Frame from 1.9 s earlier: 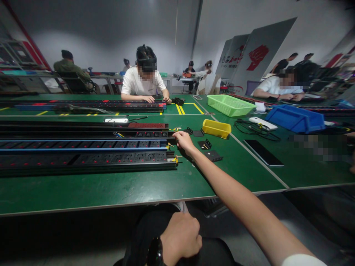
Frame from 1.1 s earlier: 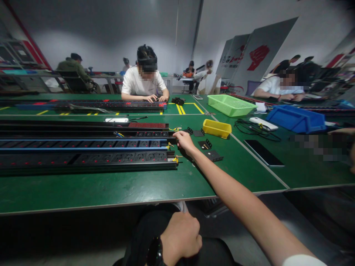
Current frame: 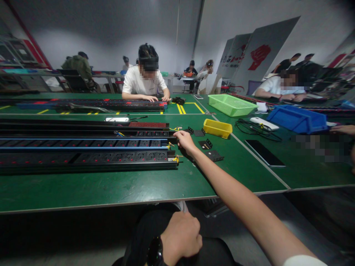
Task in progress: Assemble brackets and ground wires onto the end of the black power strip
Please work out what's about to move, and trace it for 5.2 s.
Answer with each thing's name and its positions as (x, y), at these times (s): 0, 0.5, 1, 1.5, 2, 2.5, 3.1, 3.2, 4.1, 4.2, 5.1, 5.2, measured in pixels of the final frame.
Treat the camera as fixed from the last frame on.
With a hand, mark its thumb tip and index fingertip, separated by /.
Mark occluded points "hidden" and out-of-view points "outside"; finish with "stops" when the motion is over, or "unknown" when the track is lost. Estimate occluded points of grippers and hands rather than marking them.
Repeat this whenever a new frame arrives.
right hand: (176, 135)/(173, 136) (176, 135)/(173, 136) (176, 135)/(173, 136) (177, 135)/(174, 134) (176, 134)/(174, 134) (176, 134)/(174, 135) (181, 128)/(176, 132) (182, 129)/(176, 132) (188, 124)/(181, 131) (189, 123)/(182, 130) (180, 122)/(182, 124) (182, 120)/(181, 124)

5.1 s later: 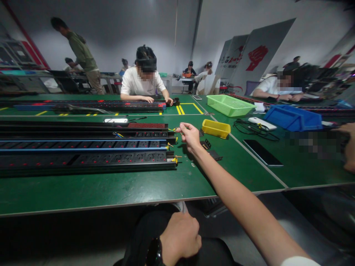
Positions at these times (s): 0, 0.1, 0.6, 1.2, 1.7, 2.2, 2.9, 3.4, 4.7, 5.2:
right hand: (179, 122)/(180, 125) (180, 121)/(180, 125) (185, 119)/(183, 131) (185, 127)/(185, 132) (184, 128)/(185, 133) (184, 128)/(184, 133) (182, 128)/(184, 133) (182, 129)/(183, 133) (181, 128)/(182, 134) (179, 127)/(180, 135)

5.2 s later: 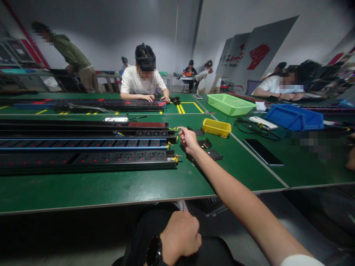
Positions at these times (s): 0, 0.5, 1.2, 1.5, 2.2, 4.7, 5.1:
right hand: (180, 126)/(180, 134) (160, 143)/(157, 145) (160, 145)/(162, 149) (197, 139)/(196, 136) (180, 136)/(177, 137) (163, 148)/(159, 148) (162, 147)/(158, 148)

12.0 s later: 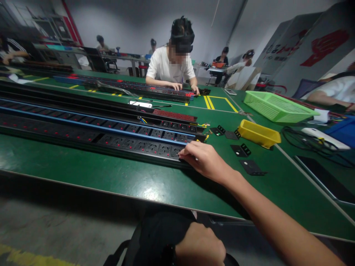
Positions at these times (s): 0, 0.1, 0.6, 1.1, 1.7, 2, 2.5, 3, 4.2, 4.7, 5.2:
right hand: (183, 155)/(184, 159) (183, 155)/(184, 159) (220, 121)/(225, 122) unknown

